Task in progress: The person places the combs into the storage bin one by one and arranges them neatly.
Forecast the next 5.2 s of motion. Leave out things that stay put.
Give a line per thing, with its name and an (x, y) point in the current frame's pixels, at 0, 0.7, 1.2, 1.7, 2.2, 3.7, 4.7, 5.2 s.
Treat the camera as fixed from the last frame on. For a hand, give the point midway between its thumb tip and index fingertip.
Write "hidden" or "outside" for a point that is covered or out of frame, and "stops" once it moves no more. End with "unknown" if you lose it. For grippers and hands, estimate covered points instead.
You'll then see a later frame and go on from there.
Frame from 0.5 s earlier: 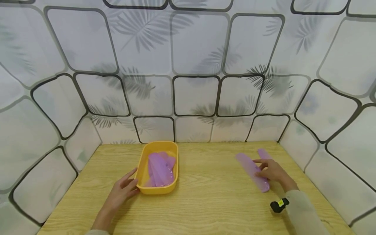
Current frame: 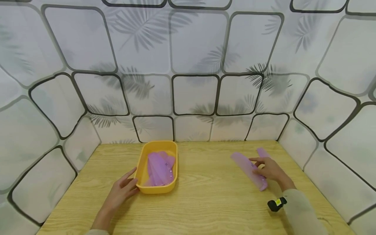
translucent purple comb: (249, 170) (245, 168) (241, 169) (238, 168) (232, 167) (213, 163) (199, 164) (194, 164)
right hand: (250, 165) (246, 162) (242, 162) (239, 162) (233, 161) (214, 158) (201, 159) (195, 159)

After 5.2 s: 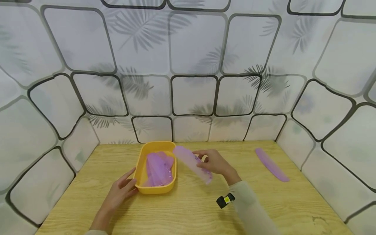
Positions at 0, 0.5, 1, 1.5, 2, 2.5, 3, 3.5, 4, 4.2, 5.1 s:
translucent purple comb: (193, 164) (188, 165) (185, 164) (178, 165) (172, 162) (168, 160) (162, 157) (160, 160) (159, 165) (157, 166) (157, 168)
right hand: (194, 159) (189, 160) (186, 159) (179, 160) (174, 157) (171, 154) (166, 152) (163, 154) (160, 157) stops

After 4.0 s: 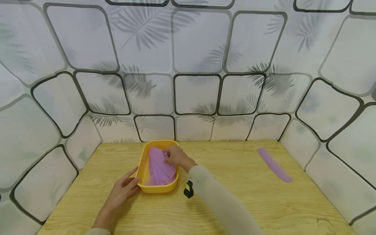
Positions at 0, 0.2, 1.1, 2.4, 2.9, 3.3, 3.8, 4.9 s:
right hand: (163, 156) (162, 158) (163, 159) (191, 161) (204, 159) (218, 159) (236, 160) (268, 164)

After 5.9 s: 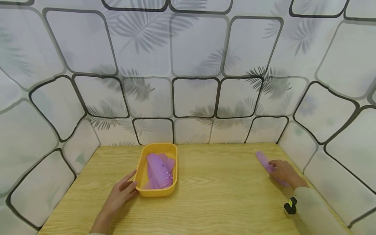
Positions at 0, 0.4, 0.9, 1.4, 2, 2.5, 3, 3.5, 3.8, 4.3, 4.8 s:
translucent purple comb: (270, 168) (273, 168) (267, 167) (257, 166) (245, 164) (233, 162) (225, 160) (219, 160) (215, 160) (207, 160) (199, 159)
right hand: (270, 168) (270, 164) (266, 161) (256, 160) (245, 158) (234, 157) (227, 155) (220, 154) (216, 155) (208, 155) (199, 153)

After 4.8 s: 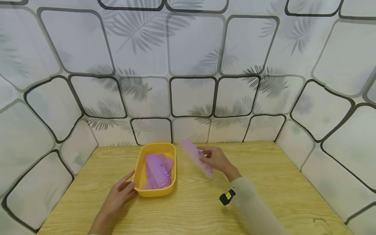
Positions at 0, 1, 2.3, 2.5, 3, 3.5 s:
translucent purple comb: (197, 158) (177, 162) (159, 168) (159, 168) (158, 169) (157, 171)
right hand: (197, 153) (179, 156) (164, 162) (164, 164) stops

